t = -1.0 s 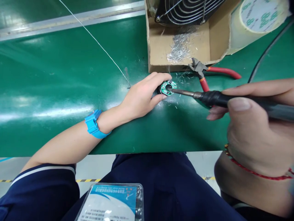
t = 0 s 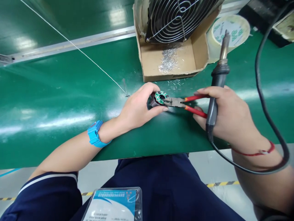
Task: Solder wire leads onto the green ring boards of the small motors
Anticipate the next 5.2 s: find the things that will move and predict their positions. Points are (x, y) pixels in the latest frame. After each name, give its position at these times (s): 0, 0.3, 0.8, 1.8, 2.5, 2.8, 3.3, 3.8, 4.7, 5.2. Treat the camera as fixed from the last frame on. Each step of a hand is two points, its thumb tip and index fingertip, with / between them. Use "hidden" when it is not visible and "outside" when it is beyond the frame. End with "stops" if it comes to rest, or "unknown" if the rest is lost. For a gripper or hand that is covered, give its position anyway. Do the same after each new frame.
soldering iron: (217, 83) (220, 81) (214, 83) (225, 75) (233, 81) (228, 97) (213, 103) (193, 99) (202, 97) (219, 112)
red-handled cutters: (185, 103) (186, 102) (187, 95) (185, 89) stops
thin solder wire: (94, 63) (94, 63) (94, 63) (94, 63) (94, 63) (94, 63) (94, 63) (94, 63) (81, 60) (90, 60)
small motor with green ring board: (159, 99) (159, 98) (159, 96) hidden outside stops
small motor with green ring board: hidden hidden hidden (129, 11) (119, 77) (152, 99) (169, 113) (165, 110) (165, 95) (164, 96)
left hand: (163, 107)/(159, 96) (160, 105)/(157, 95) (160, 104)/(157, 92) (119, 6)/outside (124, 83)/(124, 71) (157, 110)/(157, 95) (176, 127)/(176, 111) (170, 120)/(170, 104) (155, 104)/(159, 102) (146, 97)/(148, 101)
right hand: (192, 111)/(193, 95) (193, 109)/(194, 93) (192, 99)/(197, 87) (208, 76)/(215, 57) (213, 77)/(218, 64) (194, 97)/(199, 71) (173, 104)/(175, 76) (171, 101)/(169, 84) (174, 98)/(180, 79) (200, 109)/(202, 101)

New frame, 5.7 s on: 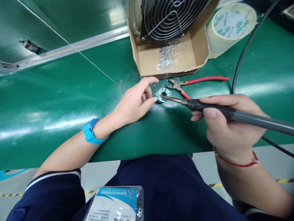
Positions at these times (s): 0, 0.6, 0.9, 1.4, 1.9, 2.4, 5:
soldering iron: (221, 112) (221, 106) (245, 73) (216, 82) (211, 91) (208, 95) (252, 68)
red-handled cutters: (184, 88) (184, 88) (184, 88) (186, 88) (190, 103) (187, 103) (190, 84)
thin solder wire: (94, 64) (98, 69) (98, 66) (93, 68) (92, 69) (91, 67) hidden
small motor with green ring board: (163, 95) (163, 96) (163, 95) (161, 97) (161, 99) (159, 98) (65, 37)
left hand: (153, 99)/(160, 86) (157, 101)/(165, 89) (157, 103)/(163, 80) (161, 106)/(161, 92) (164, 108)/(159, 96) (161, 106)/(158, 94) unknown
right hand: (197, 108)/(199, 98) (206, 103)/(207, 97) (218, 78)/(226, 50) (190, 98)/(199, 84) (193, 108)/(190, 96) (191, 109)/(187, 97) (231, 60)/(240, 42)

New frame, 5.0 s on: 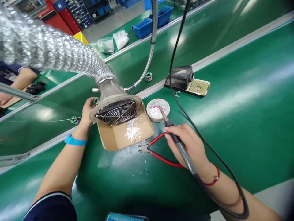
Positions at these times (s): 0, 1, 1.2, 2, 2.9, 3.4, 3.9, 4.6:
soldering iron: (178, 143) (154, 187) (153, 186) (141, 171) (171, 198) (166, 197) (179, 148) (175, 147)
red-handled cutters: (153, 149) (153, 149) (153, 149) (153, 149) (153, 149) (153, 149) (153, 149) (162, 162)
thin solder wire: (51, 120) outside outside (65, 174) (81, 158) (83, 158) (84, 155) (84, 155)
small motor with green ring board: hidden outside outside (110, 208) (107, 209) (110, 206) (116, 197) (105, 207)
right hand: (167, 135)/(164, 129) (135, 184)/(127, 166) (134, 185)/(128, 168) (137, 174)/(126, 158) (160, 191)/(155, 182) (157, 188)/(152, 180) (165, 147)/(163, 127) (162, 163)/(162, 147)

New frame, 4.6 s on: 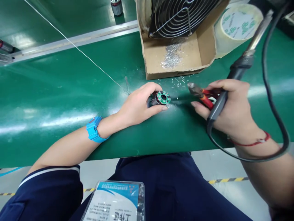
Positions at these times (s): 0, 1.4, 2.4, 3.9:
soldering iron: (231, 82) (232, 80) (234, 92) (177, 90)
red-handled cutters: (204, 95) (196, 77) stops
thin solder wire: (96, 65) (96, 65) (96, 65) (87, 68)
small motor with green ring board: (161, 98) outside stops
small motor with green ring board: (117, 7) (114, 7) (137, 90) (172, 93)
left hand: (163, 108)/(161, 96) (120, 19)/(114, 10) (140, 100)/(140, 88) (151, 105)/(155, 90)
right hand: (191, 104)/(202, 86) (212, 76)/(221, 55) (205, 87)/(210, 64) (161, 102)/(160, 84)

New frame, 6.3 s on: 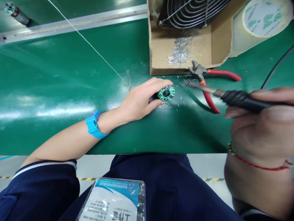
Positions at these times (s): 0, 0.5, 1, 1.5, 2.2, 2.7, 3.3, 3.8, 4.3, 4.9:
soldering iron: hidden (231, 120) (258, 88) (233, 89) (225, 92) (222, 94) (230, 91) (246, 83) (251, 81) (223, 91)
red-handled cutters: (206, 77) (206, 77) (206, 77) (205, 95) (196, 95) (192, 99) (198, 92) (201, 85) (195, 86) (195, 86)
thin solder wire: (99, 54) (99, 54) (99, 54) (99, 54) (99, 54) (99, 54) (99, 54) (99, 54) (65, 32) (97, 60)
left hand: (159, 102)/(174, 88) (156, 102)/(174, 88) (161, 100)/(171, 83) (163, 104)/(167, 91) (164, 103)/(165, 92) (164, 102)/(165, 90) (162, 102)/(166, 89) (134, 93)/(144, 70) (132, 84)/(132, 85) (151, 100)/(151, 101)

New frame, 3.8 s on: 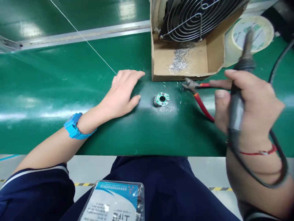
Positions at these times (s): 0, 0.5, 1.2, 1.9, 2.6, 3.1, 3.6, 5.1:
soldering iron: (239, 89) (241, 87) (218, 95) (216, 94) (218, 99) (220, 104) (215, 104) hidden
thin solder wire: (94, 50) (81, 44) (105, 67) (106, 68) (101, 68) (109, 72) stops
left hand: (136, 97)/(146, 76) (135, 88)/(134, 89) (152, 104)/(152, 104) (151, 101)/(149, 104) (158, 106)/(158, 89) (154, 107)/(165, 95) (154, 107)/(166, 96) (159, 108)/(168, 96)
right hand: (210, 96)/(220, 73) (257, 83)/(223, 86) (224, 87)/(205, 90) (220, 87)/(204, 88) unknown

